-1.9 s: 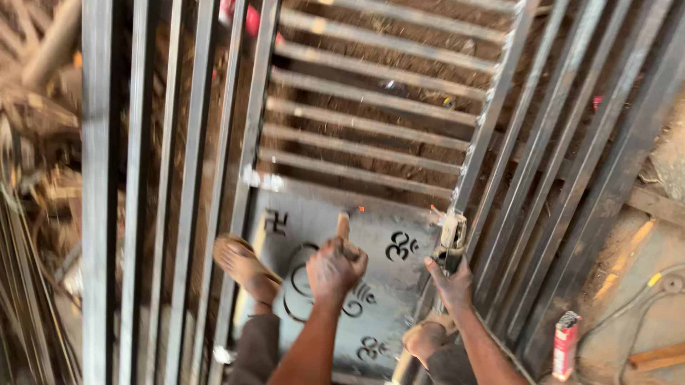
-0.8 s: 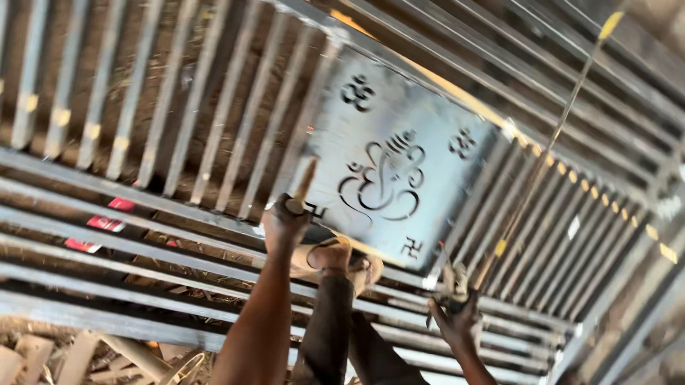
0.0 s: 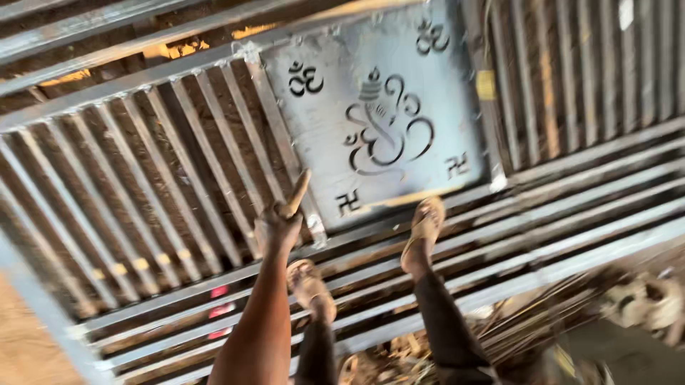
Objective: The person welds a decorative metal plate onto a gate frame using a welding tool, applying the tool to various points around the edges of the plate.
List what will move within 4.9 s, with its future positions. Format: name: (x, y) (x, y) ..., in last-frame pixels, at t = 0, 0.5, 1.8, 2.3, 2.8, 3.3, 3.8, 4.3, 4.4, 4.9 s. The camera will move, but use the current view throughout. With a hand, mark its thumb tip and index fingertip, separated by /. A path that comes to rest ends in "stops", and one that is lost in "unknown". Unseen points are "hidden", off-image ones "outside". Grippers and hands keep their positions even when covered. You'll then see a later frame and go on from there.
wooden-handled hammer: (294, 199) (297, 170) (294, 168) (296, 168) (297, 169) (296, 169) (297, 168) (298, 169) (299, 169) (301, 201)
welding electrode holder with cable: (420, 235) (372, 263) (297, 198) (294, 201) (295, 201) (294, 200) (294, 201) (295, 198) (300, 206) (306, 250)
left hand: (296, 214)/(284, 209) (298, 176)/(288, 172) (290, 184)/(283, 168) (293, 184)/(287, 165) (297, 185)/(286, 168) (295, 185)/(286, 167) (298, 187)/(287, 165) (297, 184)/(288, 164) (299, 183)/(290, 165) (292, 219)/(287, 206)
right hand: (399, 261)/(425, 238) (359, 270)/(376, 255) (274, 202)/(298, 201) (270, 205)/(291, 211) (272, 205)/(293, 208) (272, 204)/(292, 206) (271, 207)/(291, 209) (273, 203)/(293, 209) (276, 207)/(297, 212) (287, 248)/(301, 253)

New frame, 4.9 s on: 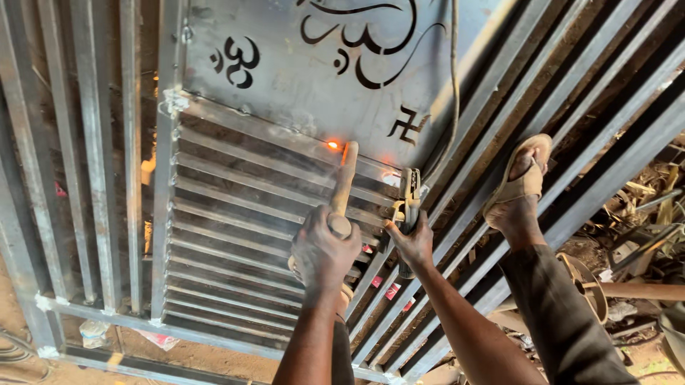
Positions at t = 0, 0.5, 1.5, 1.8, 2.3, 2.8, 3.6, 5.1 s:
wooden-handled hammer: (342, 195) (359, 187) (357, 183) (354, 183) (351, 181) (349, 183) (348, 185) (376, 188)
welding electrode holder with cable: (407, 207) (379, 192) (377, 187) (376, 190) (374, 187) (375, 188) (387, 196) (430, 189)
left hand: (351, 221)/(333, 214) (372, 209)/(350, 198) (383, 202)/(348, 192) (383, 203)/(349, 198) (370, 202)/(348, 197) (368, 210)/(346, 201) (361, 212)/(340, 197) (371, 205)/(345, 201)
right hand: (386, 224)/(406, 212) (365, 209)/(379, 190) (511, 161)/(507, 166) (502, 163)/(502, 168) (496, 162)/(503, 165) (488, 165)/(502, 165) (448, 192)/(473, 183) (422, 210)/(440, 189)

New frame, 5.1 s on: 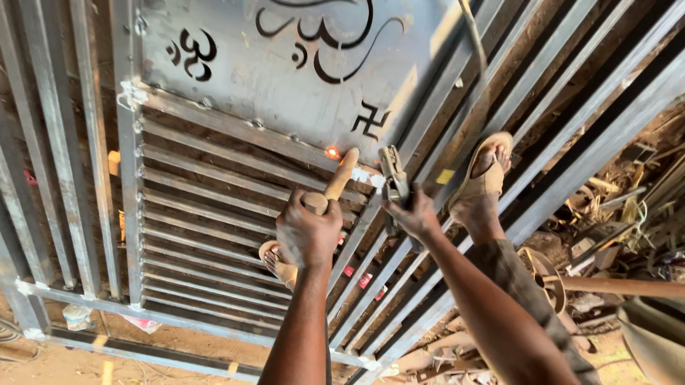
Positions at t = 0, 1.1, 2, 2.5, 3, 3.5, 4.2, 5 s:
wooden-handled hammer: (334, 184) (317, 208) (318, 203) (325, 203) (330, 203) (361, 183) (366, 170) (328, 79)
welding electrode holder with cable: (394, 184) (375, 185) (375, 184) (372, 182) (397, 190) (534, 124) (580, 79) outside
left hand: (328, 201)/(302, 197) (333, 208)/(323, 214) (339, 209)/(320, 213) (341, 210)/(323, 213) (342, 206)/(318, 200) (344, 197)/(317, 193) (341, 193)/(315, 191) (329, 141)/(339, 142)
right hand: (384, 205)/(405, 184) (358, 202)/(384, 188) (357, 204)/(389, 185) (356, 206)/(381, 194) (384, 203)/(404, 188) (507, 145)/(529, 130) (558, 111)/(598, 65) outside

